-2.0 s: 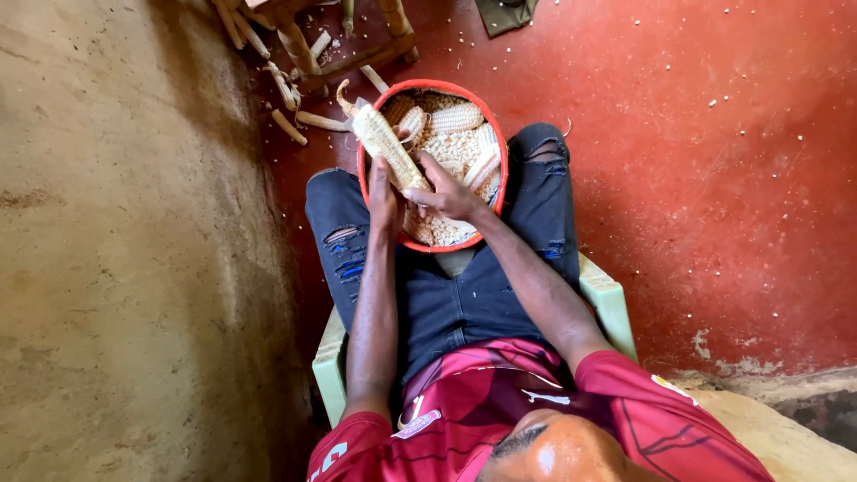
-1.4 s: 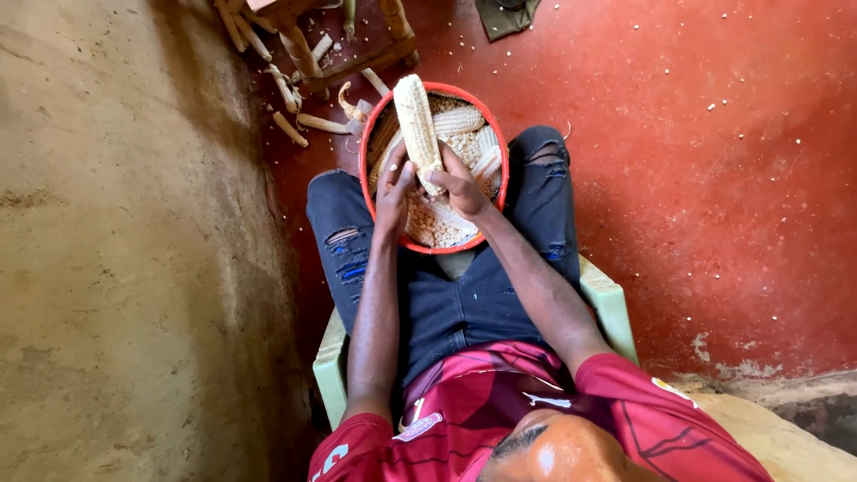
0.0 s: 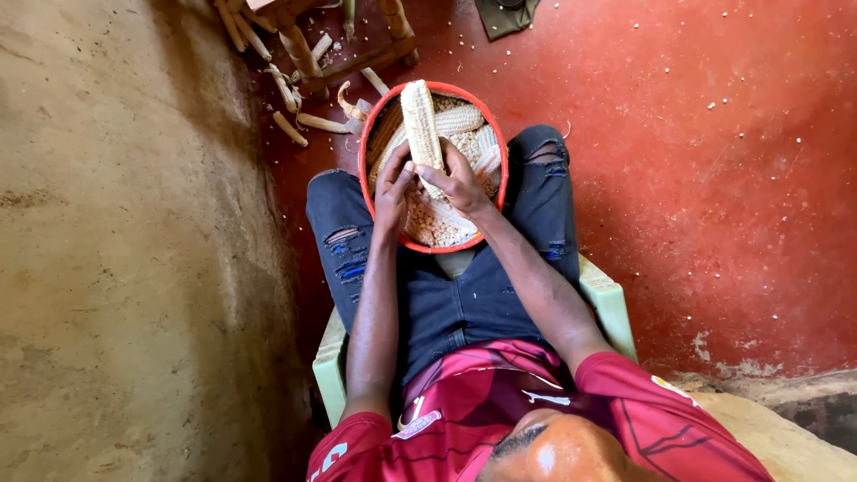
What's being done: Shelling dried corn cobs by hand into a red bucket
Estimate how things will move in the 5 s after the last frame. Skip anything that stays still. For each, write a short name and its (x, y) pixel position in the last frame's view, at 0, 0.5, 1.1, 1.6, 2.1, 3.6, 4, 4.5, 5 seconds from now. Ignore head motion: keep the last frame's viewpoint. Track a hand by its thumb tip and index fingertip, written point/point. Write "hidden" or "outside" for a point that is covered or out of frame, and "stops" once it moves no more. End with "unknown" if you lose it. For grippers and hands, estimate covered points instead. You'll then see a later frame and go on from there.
white dried corn cob: (423, 137) (420, 140) (422, 138) (400, 142) (386, 139) (393, 138) (384, 141) (397, 139) (388, 139)
left hand: (412, 164)/(413, 140) (412, 165)/(410, 141) (412, 167)/(411, 143) (403, 162)/(390, 139) (386, 157)/(387, 136) (405, 175)/(404, 143) (411, 167)/(398, 151) (414, 172)/(406, 143) (396, 165)/(402, 151)
right hand: (416, 169)/(419, 148) (418, 176)/(415, 143) (418, 176)/(417, 153) (412, 187)/(408, 151) (414, 161)/(412, 156) (435, 143)/(425, 151) stops

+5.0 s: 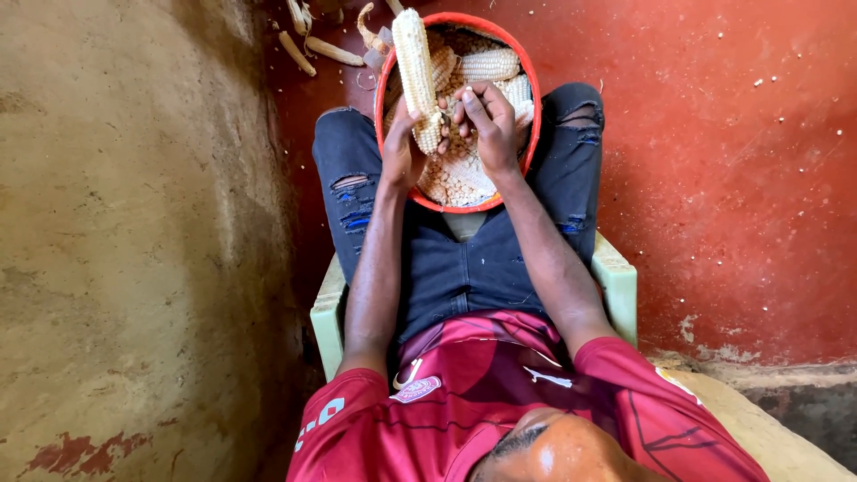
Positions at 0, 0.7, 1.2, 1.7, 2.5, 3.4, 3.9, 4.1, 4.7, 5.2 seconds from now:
white dried corn cob: (416, 79) (395, 86) (432, 87) (440, 81) (438, 81) (435, 82) (437, 82) (440, 82) (444, 80) (433, 92)
left hand: (422, 111)/(430, 95) (406, 99)/(408, 75) (427, 104)/(427, 77) (435, 108)/(437, 86) (433, 107)/(437, 85) (422, 101)/(428, 79) (428, 105)/(435, 81) (430, 103)/(434, 78) (429, 111)/(432, 83) (421, 107)/(428, 81)
right hand: (467, 92)/(458, 101) (427, 125)/(427, 116) (433, 138)/(430, 101) (440, 131)/(437, 95) (440, 136)/(434, 103) (444, 141)/(437, 94) (443, 135)/(436, 92) (442, 138)/(438, 102) (454, 135)/(433, 97) (446, 127)/(427, 111)

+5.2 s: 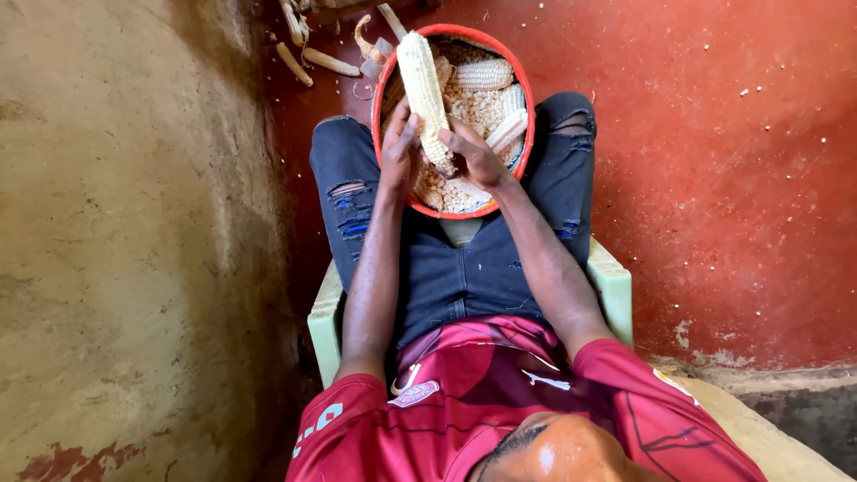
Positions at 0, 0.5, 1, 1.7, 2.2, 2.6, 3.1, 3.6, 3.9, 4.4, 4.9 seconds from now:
white dried corn cob: (426, 100) (420, 96) (416, 92) (406, 92) (402, 96) (405, 97) (398, 95) (401, 91) (396, 104) (435, 113) (451, 115)
left hand: (414, 115)/(421, 90) (414, 114)/(413, 87) (426, 122)/(412, 88) (416, 120)/(395, 85) (415, 116)/(402, 95) (426, 125)/(404, 96) (420, 121)/(393, 92) (423, 120)/(389, 85) (422, 120)/(378, 84) (378, 120)/(401, 98) (402, 126)/(426, 129)
right hand: (439, 134)/(419, 120) (434, 127)/(411, 105) (442, 126)/(422, 122) (438, 130)/(435, 136) (425, 137)/(418, 120) (444, 124)/(444, 143) (434, 136)/(437, 142) (446, 114)/(433, 111) (464, 101)/(462, 84) (497, 90)/(473, 88) (476, 101)/(479, 72)

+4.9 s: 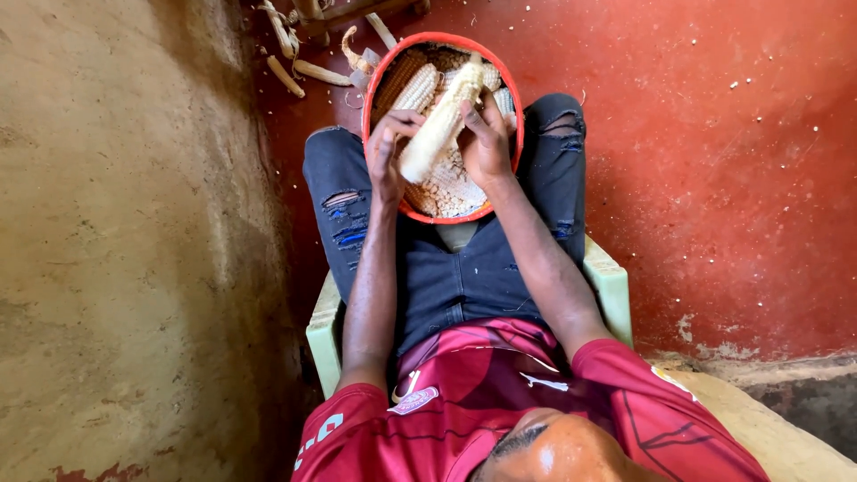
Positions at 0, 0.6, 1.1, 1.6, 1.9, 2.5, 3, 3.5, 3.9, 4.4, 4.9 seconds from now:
white dried corn cob: (441, 120) (434, 156) (417, 160) (420, 157) (418, 153) (418, 153) (418, 160) (420, 155) (429, 157) (431, 143) (429, 145)
left hand: (391, 134)/(416, 136) (421, 138)/(420, 97) (422, 134)/(404, 111) (428, 135)/(405, 109) (400, 121)/(406, 98) (416, 133)/(406, 103) (419, 133)/(403, 110) (398, 121)/(401, 94) (406, 133)/(408, 92) (416, 120)/(413, 95) (421, 120)/(423, 95)
right hand: (464, 106)/(467, 77) (433, 118)/(420, 111) (407, 174)/(404, 149) (413, 169)/(412, 113) (402, 164)/(415, 136) (408, 164)/(404, 128) (402, 169)/(408, 130) (407, 161)/(407, 121) (417, 169)/(410, 149) (417, 154)/(414, 113) (418, 155)/(411, 130)

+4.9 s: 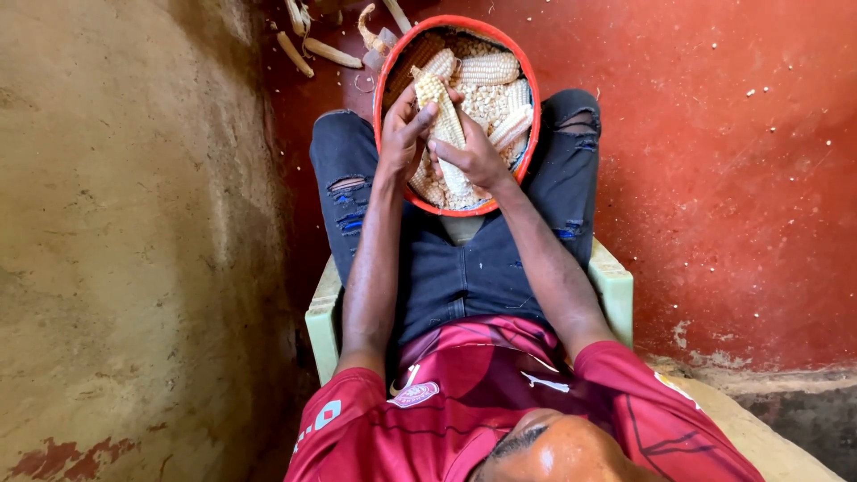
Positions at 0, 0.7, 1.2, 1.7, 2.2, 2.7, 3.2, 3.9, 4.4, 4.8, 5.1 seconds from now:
left hand: (437, 106)/(440, 81) (434, 106)/(437, 78) (435, 99)/(434, 84) (430, 104)/(436, 83) (430, 107)/(431, 86) (426, 117)/(436, 88) (426, 107)/(431, 83) (438, 123)/(447, 90) (439, 121)/(447, 88) (440, 116)/(444, 89) (439, 124)/(447, 97)
right hand: (431, 143)/(425, 116) (426, 143)/(426, 97) (433, 142)/(430, 111) (430, 152)/(430, 130) (429, 152)/(430, 135) (430, 156)/(431, 137) (422, 152)/(423, 124) (433, 157)/(432, 145) (434, 154)/(431, 122) (433, 154)/(431, 126) (432, 159)/(427, 128)

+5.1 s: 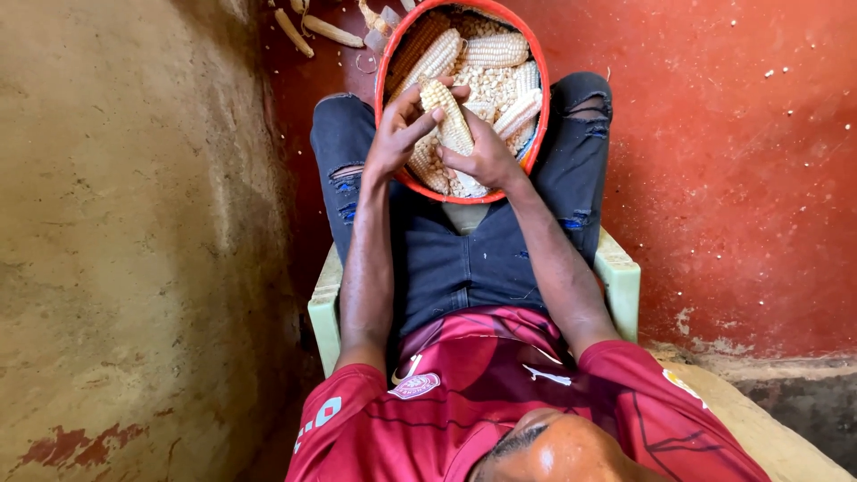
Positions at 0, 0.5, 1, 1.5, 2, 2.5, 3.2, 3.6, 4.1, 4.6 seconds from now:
left hand: (445, 112)/(453, 83) (428, 107)/(451, 77) (453, 106)/(450, 83) (441, 107)/(454, 80) (456, 93)/(455, 78) (443, 99)/(448, 67) (448, 103)/(452, 71) (438, 103)/(445, 76) (447, 103)/(442, 87) (435, 98)/(450, 68)
right hand: (436, 148)/(432, 115) (443, 152)/(442, 135) (437, 150)/(438, 137) (438, 151)/(440, 142) (442, 140)/(444, 122) (444, 139)/(445, 120) (442, 146)/(440, 126) (436, 148)/(440, 132) (437, 143)/(435, 104) (435, 141)/(435, 115)

